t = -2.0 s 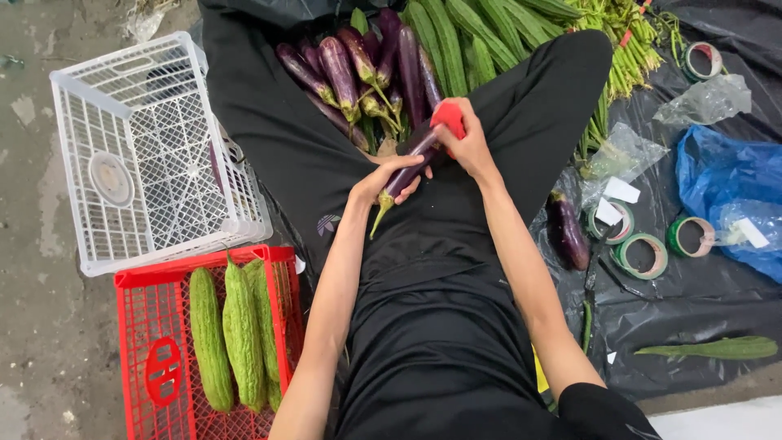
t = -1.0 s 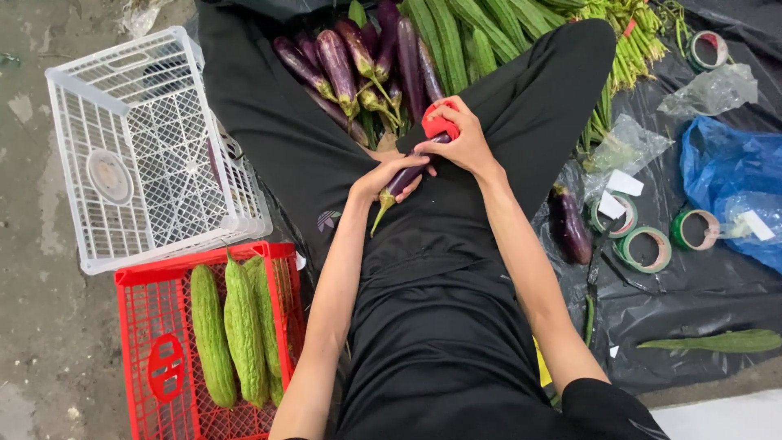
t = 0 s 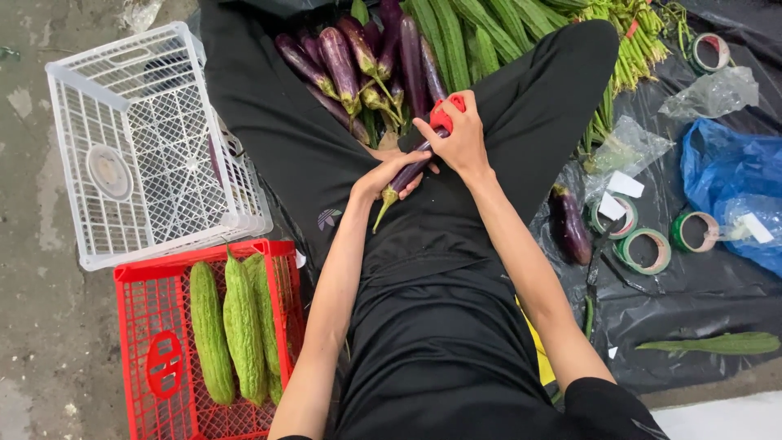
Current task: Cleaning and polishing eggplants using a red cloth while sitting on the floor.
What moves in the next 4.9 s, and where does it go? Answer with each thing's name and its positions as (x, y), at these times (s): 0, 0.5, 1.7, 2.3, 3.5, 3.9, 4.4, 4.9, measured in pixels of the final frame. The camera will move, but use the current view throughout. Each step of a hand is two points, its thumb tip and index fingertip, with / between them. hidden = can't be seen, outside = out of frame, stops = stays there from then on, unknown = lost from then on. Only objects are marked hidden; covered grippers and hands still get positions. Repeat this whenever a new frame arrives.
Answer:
red cloth: (446, 114) (445, 119) (446, 119) (453, 117) (450, 127) (469, 123) (463, 122) (471, 118)
purple eggplant: (412, 165) (417, 166) (425, 165) (155, 112) (204, 166) stops
purple eggplant: (412, 66) (412, 66) (412, 66) (412, 66) (412, 66) (417, 65) (408, 67) (365, 55)
left hand: (427, 151)/(429, 160) (435, 168)/(433, 169) (436, 165)/(434, 161) (130, 76)/(137, 60) (299, 55)/(309, 51) (425, 104)/(409, 120) (424, 104)/(404, 105) (411, 93)/(413, 74)
right hand: (415, 121)/(436, 121) (438, 111)/(435, 128) (458, 100)/(440, 126) (483, 89)/(454, 100) (480, 98)/(447, 113) (509, 92)/(472, 104) (508, 92)/(471, 101) (517, 94)/(480, 95)

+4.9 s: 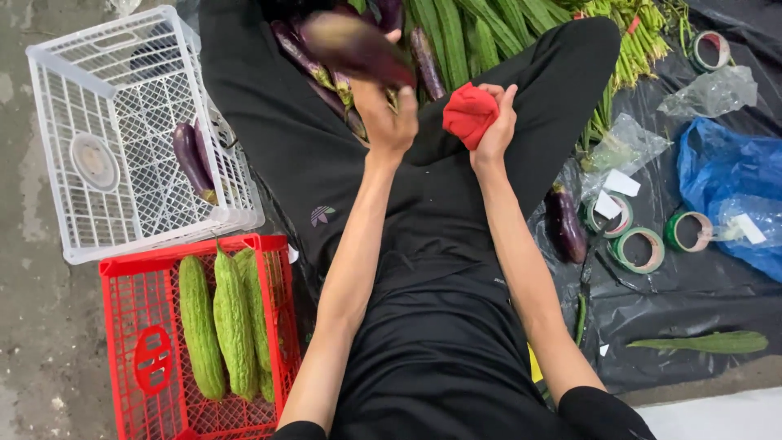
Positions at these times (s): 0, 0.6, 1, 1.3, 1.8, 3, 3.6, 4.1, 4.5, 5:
red cloth: (469, 115) (447, 104) (429, 92) (420, 139) (415, 134) (445, 87) (453, 119) (473, 102) (444, 96) (441, 139)
purple eggplant: (360, 50) (423, 115) (417, 122) (422, 105) (418, 103) (423, 123) (433, 135) (438, 146) (418, 148) (421, 138)
left hand: (408, 89)/(410, 69) (373, 128)/(426, 140) (394, 117)/(421, 132) (374, 124)/(412, 127) (370, 124)/(411, 154) (417, 140)/(419, 149) (429, 179)/(443, 167) (425, 196)/(433, 186) (365, 144)/(432, 166) (361, 146)/(432, 150)
right hand: (516, 92)/(479, 91) (458, 97)/(456, 84) (423, 97)/(432, 93) (401, 145)/(407, 141) (403, 136)/(409, 134) (436, 88)/(442, 80) (449, 110)/(440, 95) (462, 101)/(460, 92) (432, 115)/(437, 103) (430, 123)/(451, 85)

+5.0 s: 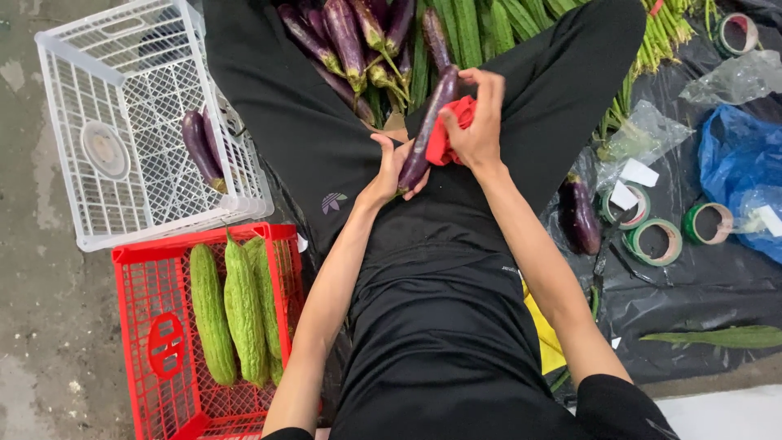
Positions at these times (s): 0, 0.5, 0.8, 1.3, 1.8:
red cloth: (448, 130) (434, 113) (418, 162) (481, 101) (428, 127)
purple eggplant: (428, 128) (414, 120) (428, 116) (436, 110) (424, 89)
left hand: (366, 137)/(439, 140) (351, 137)/(424, 148) (372, 129)/(427, 146) (434, 140)/(417, 104) (435, 154)/(419, 103)
right hand: (438, 112)/(459, 72) (413, 133)/(425, 111) (387, 194)/(397, 179) (523, 90)/(508, 68) (421, 139)/(447, 88)

